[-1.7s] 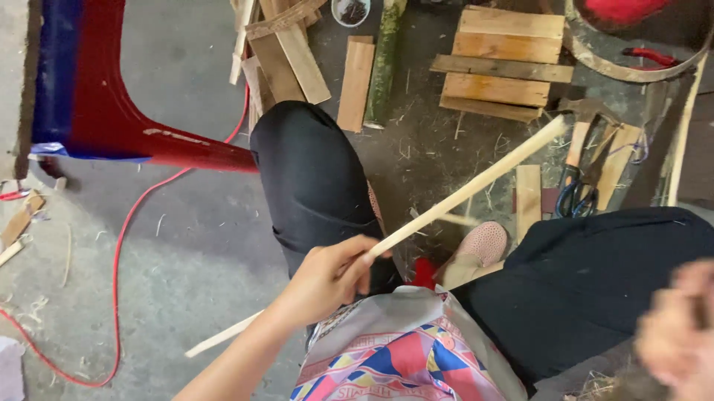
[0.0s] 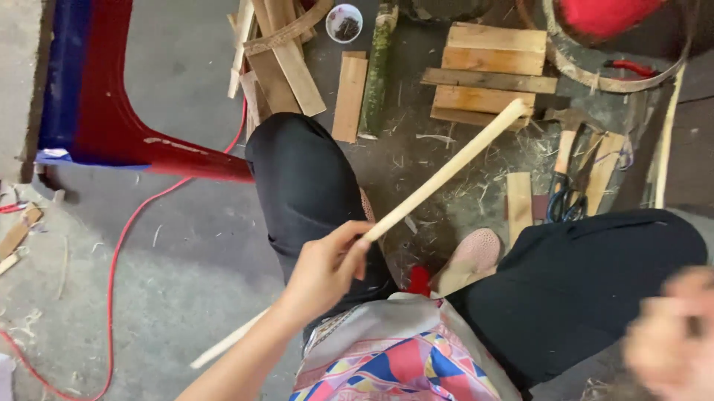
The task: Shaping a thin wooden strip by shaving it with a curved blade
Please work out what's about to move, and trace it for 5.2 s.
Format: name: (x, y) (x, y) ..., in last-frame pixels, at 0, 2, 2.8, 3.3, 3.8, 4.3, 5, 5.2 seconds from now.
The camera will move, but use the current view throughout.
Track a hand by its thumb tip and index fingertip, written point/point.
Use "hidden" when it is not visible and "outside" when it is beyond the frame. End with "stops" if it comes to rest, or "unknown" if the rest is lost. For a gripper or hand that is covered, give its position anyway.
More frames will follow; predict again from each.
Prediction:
thin pale wooden strip: (371, 235) (360, 238) (340, 251) (422, 245) (437, 257) (415, 250) (420, 249) (424, 249)
curved billhook knife with wooden handle: hidden hidden (676, 356) (522, 254) (511, 246) (515, 244) (528, 246) (537, 248)
left hand: (361, 246)/(375, 237) (355, 252)/(362, 252) (337, 261)/(345, 261) (408, 259)/(411, 253) (443, 273)/(448, 234) (461, 245)/(462, 238) (423, 185)/(453, 133) (447, 221)/(444, 195)

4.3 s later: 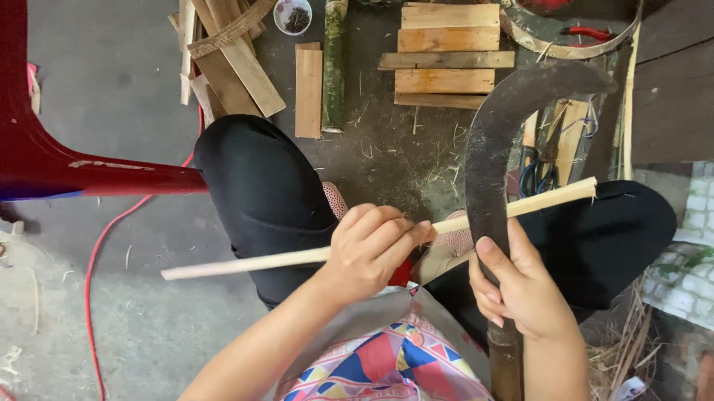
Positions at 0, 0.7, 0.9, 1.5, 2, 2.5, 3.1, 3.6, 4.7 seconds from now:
thin pale wooden strip: (385, 241) (396, 238) (400, 238) (408, 233) (402, 236) (335, 216) (378, 192) (405, 189) (437, 217)
curved billhook knife with wooden handle: (488, 223) (502, 224) (511, 225) (494, 225) (512, 221) (508, 211) (430, 247) (396, 244) (364, 262)
left hand: (429, 231)/(427, 224) (392, 172)/(414, 115) (416, 207)/(410, 181) (427, 194)/(421, 202) (336, 185)/(320, 171) (317, 227)/(317, 220) (338, 221)/(342, 221) (350, 223)/(355, 223) (342, 271)/(355, 276)
right hand: (485, 242)/(468, 211) (498, 241)/(491, 198) (506, 238)/(499, 198) (490, 239)/(478, 208) (505, 235)/(495, 201) (504, 217)/(482, 190) (443, 276)/(395, 274) (398, 275)/(377, 267) (369, 296)/(371, 265)

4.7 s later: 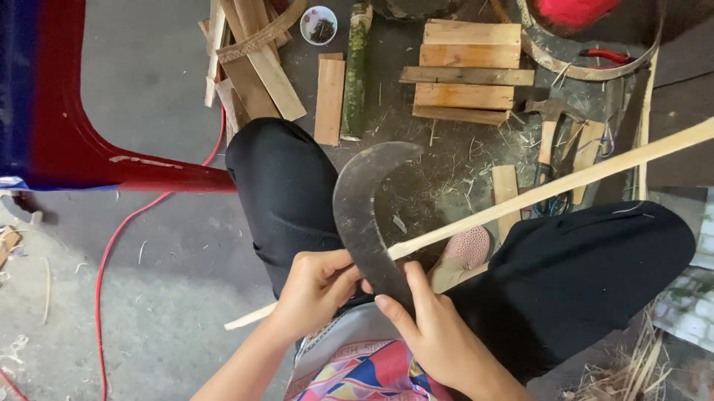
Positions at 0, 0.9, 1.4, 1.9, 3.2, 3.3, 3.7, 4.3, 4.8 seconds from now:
thin pale wooden strip: (457, 227) (397, 216) (451, 229) (562, 215) (567, 191) (569, 194) (554, 202) (537, 202) (522, 194)
curved billhook knife with wooden handle: (379, 267) (438, 257) (470, 252) (622, 328) (656, 266) (657, 264) (628, 263) (610, 258) (598, 246)
left hand: (359, 274)/(372, 281) (379, 244)/(387, 230) (396, 258)/(407, 243) (297, 337)/(286, 348) (387, 217)/(390, 195) (388, 254)/(389, 224) (368, 273)/(367, 265) (389, 243)/(388, 224) (409, 280)/(402, 273)
right hand: (384, 301)/(386, 271) (439, 300)/(429, 256) (477, 273)/(464, 215) (670, 264)/(658, 269) (667, 278)/(663, 188) (664, 279)/(662, 204) (651, 271)/(631, 172) (631, 271)/(613, 167) (622, 264)/(598, 157)

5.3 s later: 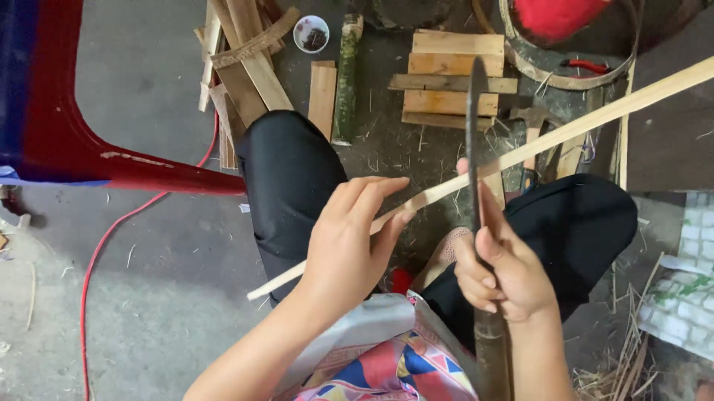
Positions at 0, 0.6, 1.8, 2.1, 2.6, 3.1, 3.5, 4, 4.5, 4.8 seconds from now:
thin pale wooden strip: (485, 170) (401, 190) (367, 247) (369, 247) (391, 234) (388, 236) (388, 240) (404, 221) (374, 257) (328, 284)
curved billhook knife with wooden handle: (476, 217) (388, 234) (432, 237) (429, 235) (420, 237) (413, 241) (426, 237) (390, 249) (348, 277) (541, 226)
left hand: (405, 219)/(403, 185) (367, 225)/(373, 221) (348, 268)/(361, 269) (359, 265)/(363, 248) (390, 244)/(398, 247) (388, 246)/(391, 233) (375, 254)/(382, 260) (366, 250)/(370, 262) (334, 276)/(331, 293) (305, 290)/(316, 300)
right hand: (486, 232)/(464, 168) (390, 261)/(387, 214) (432, 267)/(432, 212) (427, 259)/(430, 206) (419, 263)/(421, 214) (413, 267)/(414, 220) (426, 259)/(426, 214) (397, 275)/(392, 285) (371, 308)/(360, 313) (532, 227)/(527, 242)

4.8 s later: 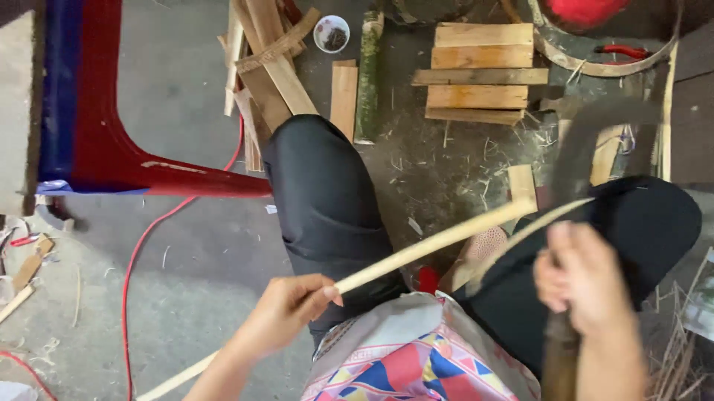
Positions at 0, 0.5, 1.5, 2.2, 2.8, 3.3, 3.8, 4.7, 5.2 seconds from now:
thin pale wooden strip: (344, 286) (357, 250) (473, 208) (476, 207) (452, 229) (463, 257) (387, 220) (468, 223) (424, 241)
curved billhook knife with wooden handle: (563, 228) (536, 236) (503, 229) (502, 231) (418, 257) (384, 283) (621, 257) (457, 248) (411, 265)
left hand: (320, 291)/(331, 302) (341, 261)/(352, 273) (381, 251)/(386, 246) (396, 244)/(395, 242) (390, 251)/(398, 246) (376, 284)/(378, 286) (347, 243)/(357, 253) (429, 241)/(435, 240) (388, 258)/(383, 277)
right hand: (554, 230)/(548, 245) (536, 247)/(526, 266) (509, 240)/(502, 191) (508, 243)/(495, 193) (427, 287)/(412, 247) (407, 323)/(390, 294) (608, 275)/(581, 221) (463, 275)/(456, 221) (422, 299)/(416, 252)

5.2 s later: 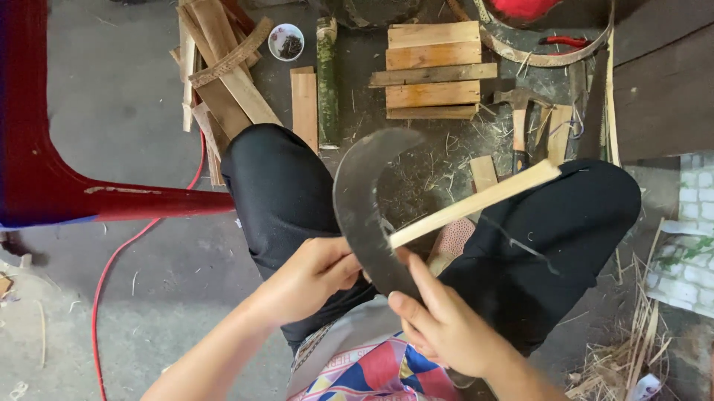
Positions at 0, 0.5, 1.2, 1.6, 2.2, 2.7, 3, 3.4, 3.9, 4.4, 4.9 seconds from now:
thin pale wooden strip: (393, 241) (340, 243) (332, 252) (341, 249) (323, 258) (372, 258) (370, 257) (375, 258) (344, 247) (223, 218) (241, 170)
curved billhook knife with wooden handle: (385, 265) (559, 219) (437, 237) (542, 219) (676, 319) (463, 243) (467, 235) (475, 230) (485, 234) outside (515, 284)
left hand: (359, 262)/(356, 281) (340, 245)/(341, 269) (326, 255)/(322, 282) (336, 252)/(334, 277) (318, 259)/(314, 287) (363, 264)/(364, 285) (369, 291)/(368, 247) (380, 358)/(381, 357) (306, 271)/(317, 260) (195, 236)/(201, 226) (243, 174)/(246, 148)
right hand: (397, 298)/(389, 252) (540, 258)/(543, 266) (450, 278)/(439, 251) (534, 249)/(505, 213) outside (464, 268)/(455, 218) (469, 257)/(465, 209) (476, 244)/(472, 197) (491, 247)/(466, 215) outside (509, 291)/(509, 275)

